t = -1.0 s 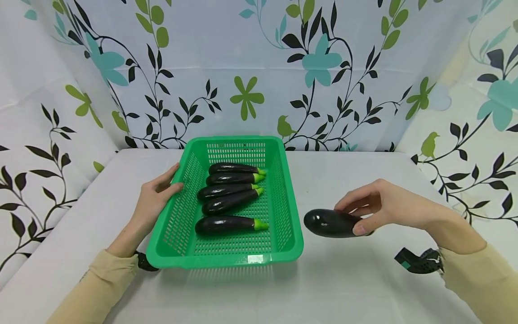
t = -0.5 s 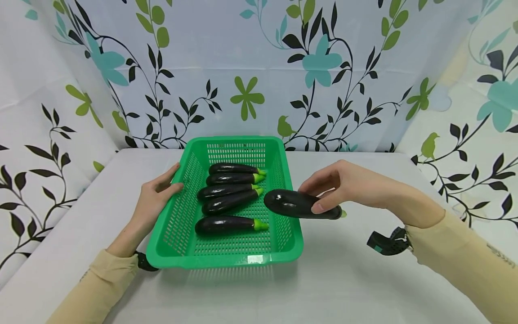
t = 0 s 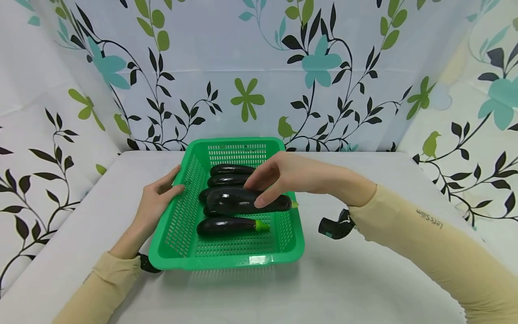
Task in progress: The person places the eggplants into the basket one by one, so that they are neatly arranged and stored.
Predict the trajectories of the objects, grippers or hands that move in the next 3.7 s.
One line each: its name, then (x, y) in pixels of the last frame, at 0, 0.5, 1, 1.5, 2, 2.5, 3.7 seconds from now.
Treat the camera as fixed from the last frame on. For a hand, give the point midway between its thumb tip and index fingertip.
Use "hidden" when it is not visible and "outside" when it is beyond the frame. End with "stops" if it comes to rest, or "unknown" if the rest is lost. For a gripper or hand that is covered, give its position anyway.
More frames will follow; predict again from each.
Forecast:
dark purple eggplant: (247, 202) (221, 207) (217, 221) (219, 233) (227, 246) stops
right hand: (247, 196) (217, 203) (209, 214) (211, 230) (219, 243) (221, 241) (244, 208)

